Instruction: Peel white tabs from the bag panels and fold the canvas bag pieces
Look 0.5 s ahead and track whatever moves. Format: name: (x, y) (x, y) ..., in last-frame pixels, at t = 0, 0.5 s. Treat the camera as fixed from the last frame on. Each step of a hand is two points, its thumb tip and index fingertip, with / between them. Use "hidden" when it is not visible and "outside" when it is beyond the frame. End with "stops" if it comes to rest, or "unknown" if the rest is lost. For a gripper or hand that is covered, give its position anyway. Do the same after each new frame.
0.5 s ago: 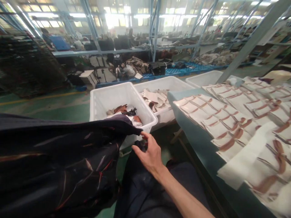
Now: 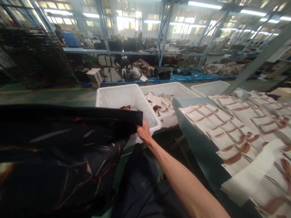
dark jacket: (64, 157) (112, 127)
right hand: (136, 120)/(135, 123) (129, 91)/(129, 99)

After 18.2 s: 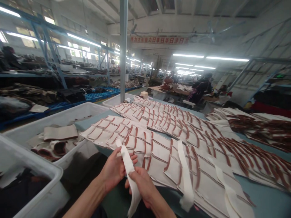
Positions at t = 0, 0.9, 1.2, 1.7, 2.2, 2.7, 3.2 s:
bunch of white strips: (130, 173) (126, 194) (124, 196) (118, 190) (120, 174) (119, 179) (107, 208)
left hand: (124, 147)/(133, 151) (123, 166)/(129, 162) (124, 168)/(134, 168) (119, 162)/(126, 161) (122, 159)/(129, 159) (130, 167)/(134, 173) (121, 171)/(126, 181)
right hand: (128, 172)/(126, 175) (127, 186)/(119, 196) (122, 186)/(114, 206) (124, 207)/outside (142, 201)/outside (148, 186)/(143, 206) (119, 163)/(126, 144)

